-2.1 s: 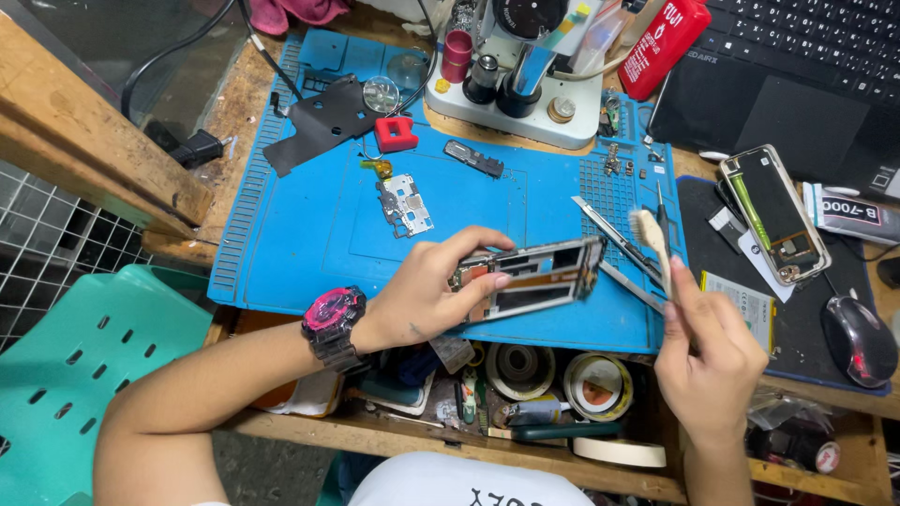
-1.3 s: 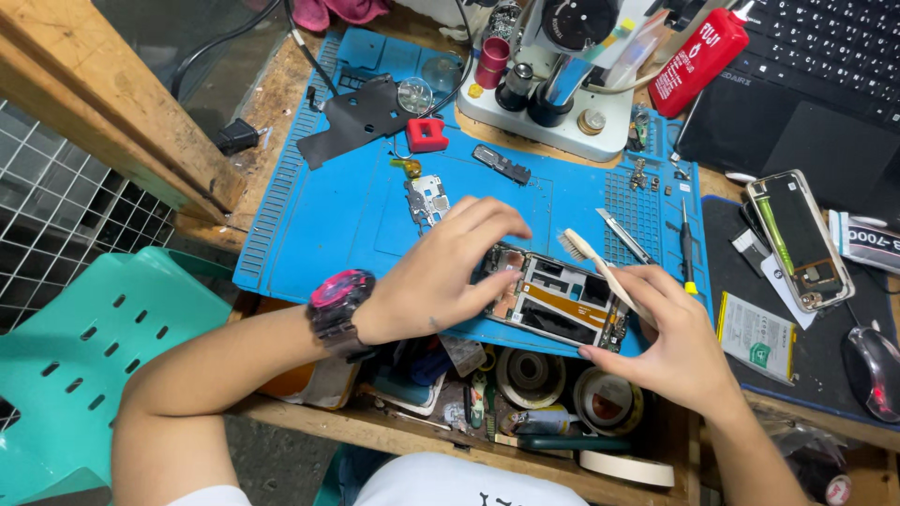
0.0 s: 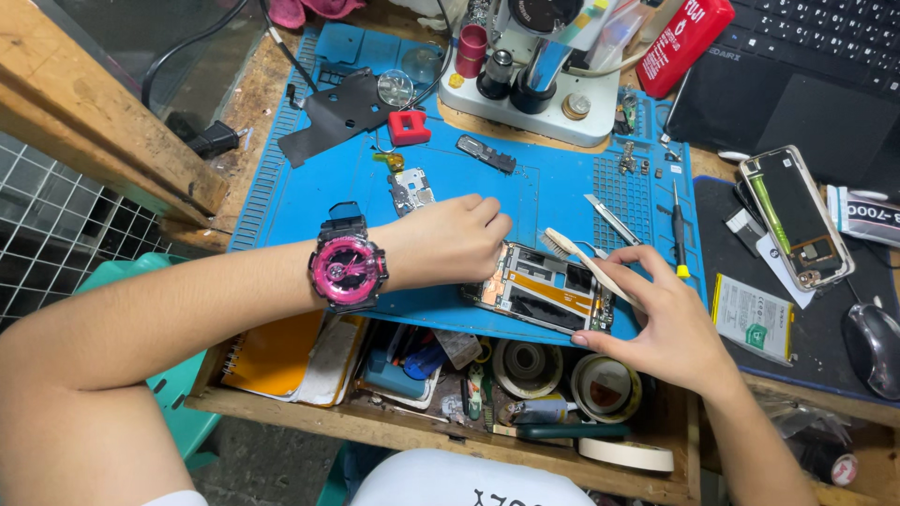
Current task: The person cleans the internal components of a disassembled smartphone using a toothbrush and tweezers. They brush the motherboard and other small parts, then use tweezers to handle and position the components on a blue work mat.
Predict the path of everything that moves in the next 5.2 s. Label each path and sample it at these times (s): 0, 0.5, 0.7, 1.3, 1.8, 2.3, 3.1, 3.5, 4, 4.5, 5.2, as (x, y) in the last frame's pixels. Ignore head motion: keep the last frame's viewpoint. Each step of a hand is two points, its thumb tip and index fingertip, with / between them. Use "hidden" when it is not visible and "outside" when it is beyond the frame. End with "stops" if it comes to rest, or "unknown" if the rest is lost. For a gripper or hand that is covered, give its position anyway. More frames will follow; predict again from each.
left hand: (472, 250)/(468, 243) (468, 263)/(461, 250) (467, 264)/(460, 250) (468, 239)/(471, 234) (474, 242)/(475, 235) (485, 235)/(482, 230) (488, 241)/(486, 230) (499, 233)/(496, 224) (504, 215)/(503, 205) (499, 232)/(515, 231) (490, 263)/(514, 268)

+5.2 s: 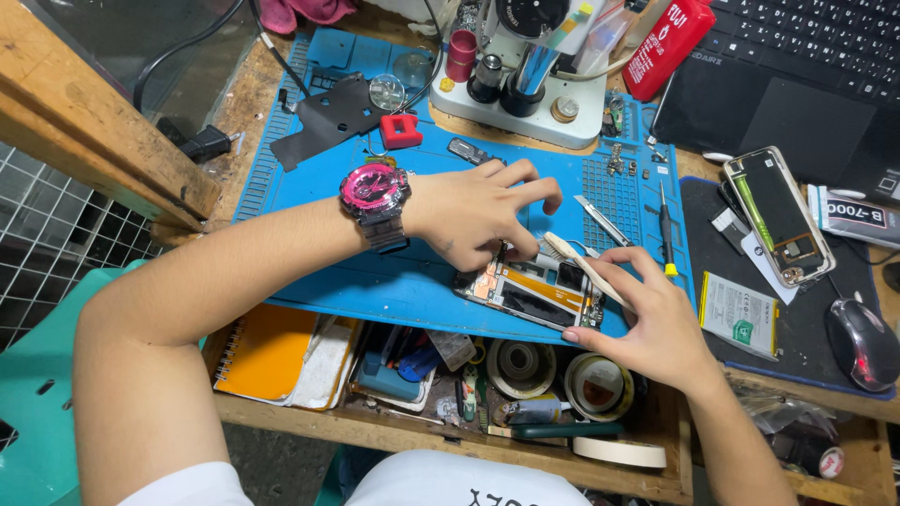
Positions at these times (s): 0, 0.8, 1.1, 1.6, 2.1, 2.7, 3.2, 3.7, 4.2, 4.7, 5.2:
cream toothbrush: (591, 271) (591, 269) (584, 263) (490, 259) (485, 260) (500, 275) (823, 46) (785, 71) (786, 89) (580, 268) (541, 304)
left hand: (483, 260)/(506, 265) (480, 271)/(505, 261) (456, 308)/(484, 245) (449, 314)/(475, 239) (450, 313)/(472, 236) (459, 300)/(493, 249) (459, 308)/(494, 262) (465, 315)/(485, 264) (468, 315)/(483, 261) (461, 316)/(489, 260) (460, 317)/(488, 259)
right hand: (568, 338)/(583, 264) (571, 335)/(587, 264) (588, 283)/(572, 267) (515, 273)/(493, 260) (510, 274)/(497, 261) (530, 280)/(508, 265) (836, 95)/(814, 68) (796, 115)/(778, 88) (791, 115)/(799, 77) (552, 281)/(535, 251) (527, 309)/(512, 279)

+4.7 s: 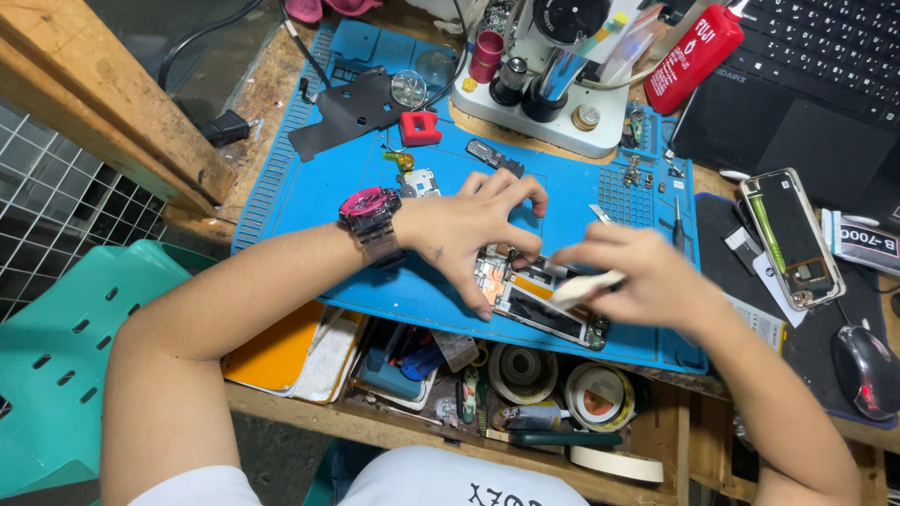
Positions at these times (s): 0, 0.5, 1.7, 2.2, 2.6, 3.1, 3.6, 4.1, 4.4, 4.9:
cream toothbrush: (602, 281) (560, 314) (562, 312) (551, 306) (555, 302) (554, 300) (556, 302) (554, 301) (555, 305) (549, 323)
left hand: (479, 322)/(510, 267) (477, 323)/(509, 266) (491, 330)/(518, 282) (488, 321)/(508, 274) (481, 328)/(499, 274) (502, 298)/(499, 268) (457, 324)/(501, 275) (464, 313)/(496, 272) stops
right hand: (572, 293)/(557, 262) (545, 319)/(532, 288) (551, 321)/(530, 288) (546, 319)/(513, 280) (552, 317)/(517, 281) (553, 315)/(517, 277) (552, 315)/(515, 281) (550, 313)/(513, 280) (547, 313)/(511, 283) (544, 313)/(509, 293)

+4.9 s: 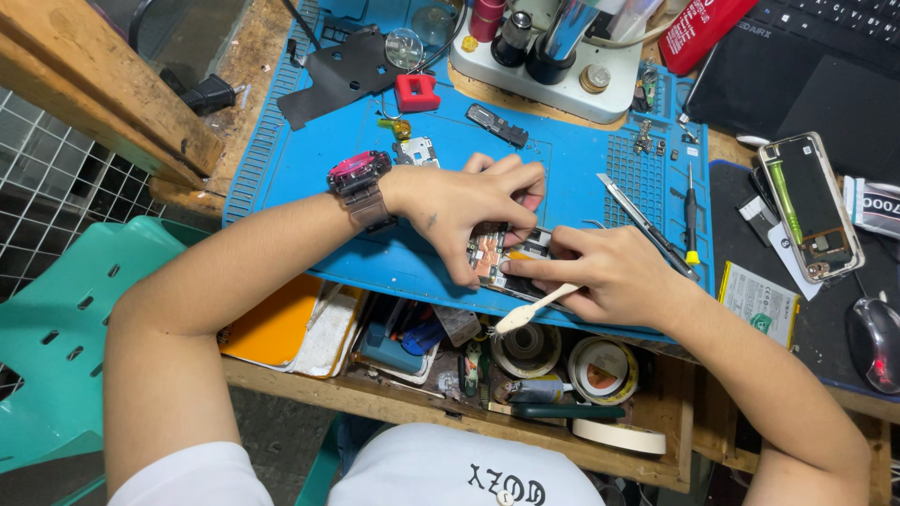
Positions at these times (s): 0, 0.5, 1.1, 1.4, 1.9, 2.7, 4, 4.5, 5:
opened smartphone chassis with orange flex cable: (526, 267) (522, 263) (522, 258) (521, 271) (533, 286) stops
cream toothbrush: (548, 299) (559, 301) (552, 273) (560, 282) (796, 136) (682, 164) (624, 181) (601, 192) (628, 183)
phone motherboard with copper shield: (487, 253) (480, 229) (495, 192) (501, 191) (534, 178) (609, 186) (582, 153) (591, 162) (579, 197)
left hand: (461, 289)/(492, 243) (476, 261)/(488, 221) (506, 228)/(499, 188) (508, 173)/(514, 161) (534, 150)/(559, 117) (562, 192)/(605, 139) (550, 189)/(590, 115) (547, 191)/(597, 101) (546, 187)/(546, 192)
right hand: (543, 290)/(507, 269) (535, 303)/(527, 257) (540, 311)/(547, 231) (540, 317)/(542, 236) (811, 135)/(758, 135) (696, 179)/(663, 155) (660, 212)/(624, 173) (639, 218)/(606, 179) (632, 206)/(622, 182)

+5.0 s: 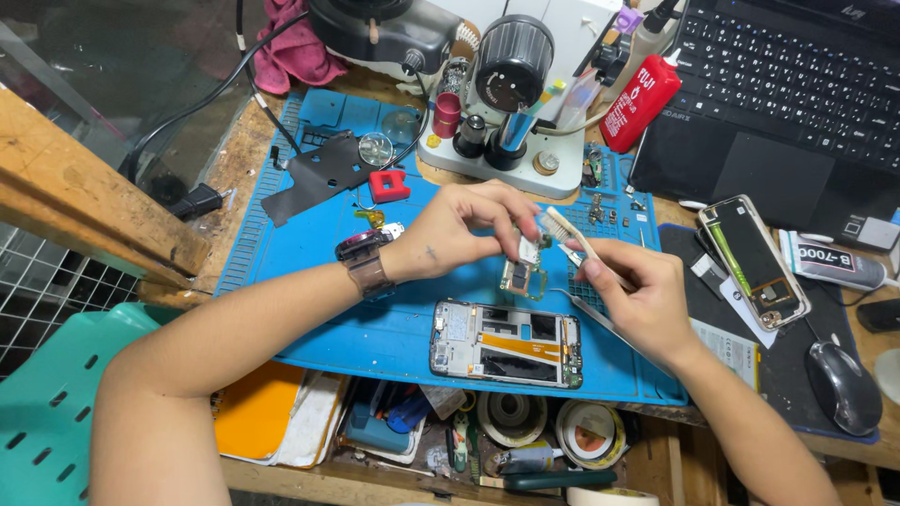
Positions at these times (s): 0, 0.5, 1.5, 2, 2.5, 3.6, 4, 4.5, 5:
cream toothbrush: (581, 245) (602, 257) (612, 249) (563, 290) (800, 155) (786, 142) (752, 154) (609, 231) (617, 221)
phone motherboard with copper shield: (523, 267) (529, 292) (550, 244) (553, 260) (553, 271) (544, 267) (543, 267) (538, 242) (538, 258)
left hand: (508, 253)/(508, 257) (518, 279)/(519, 287) (527, 261)/(545, 240) (526, 265)/(541, 247) (528, 276)/(539, 262) (528, 269)/(533, 259) (527, 268)/(532, 259) (526, 246)/(530, 240) (524, 265)/(526, 255)
right hand: (587, 264)/(576, 244) (567, 278)/(564, 258) (615, 240)/(641, 253) (557, 288)/(600, 293) (785, 161)/(775, 151) (792, 163)/(773, 128) (763, 168)/(761, 128) (597, 233)/(635, 235) (595, 225)/(633, 227)

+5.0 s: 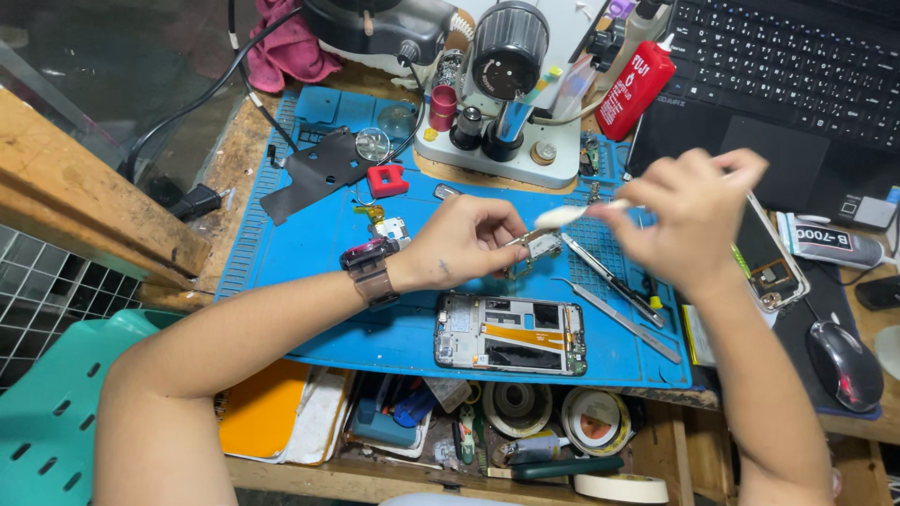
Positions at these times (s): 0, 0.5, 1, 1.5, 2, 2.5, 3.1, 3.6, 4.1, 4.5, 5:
cream toothbrush: (612, 207) (639, 185) (637, 198) (607, 230) (613, 227) (630, 189) (588, 228) (591, 227) (616, 218) (576, 240) (629, 186)
phone motherboard with copper shield: (534, 247) (533, 232) (533, 233) (528, 234) (522, 233) (514, 245) (507, 246) (508, 249) (508, 277) (522, 261) (523, 255)
left hand: (521, 255)/(522, 245) (518, 240)/(516, 236) (516, 240)/(520, 232) (509, 234)/(515, 229) (506, 235)/(507, 224) (502, 247)/(498, 238) (495, 252)/(492, 239) (497, 255)/(494, 241) (495, 268)/(508, 264) (511, 267)/(534, 236) (500, 254)/(534, 208)
right hand: (590, 211)/(628, 212) (612, 195)/(647, 186) (615, 206)/(648, 207) (596, 243)/(625, 229) (598, 243)/(626, 228) (607, 199)/(645, 187) (564, 247)/(597, 202) (562, 251)/(591, 195) (600, 233)/(601, 193) (559, 264)/(556, 219) (610, 198)/(633, 145)

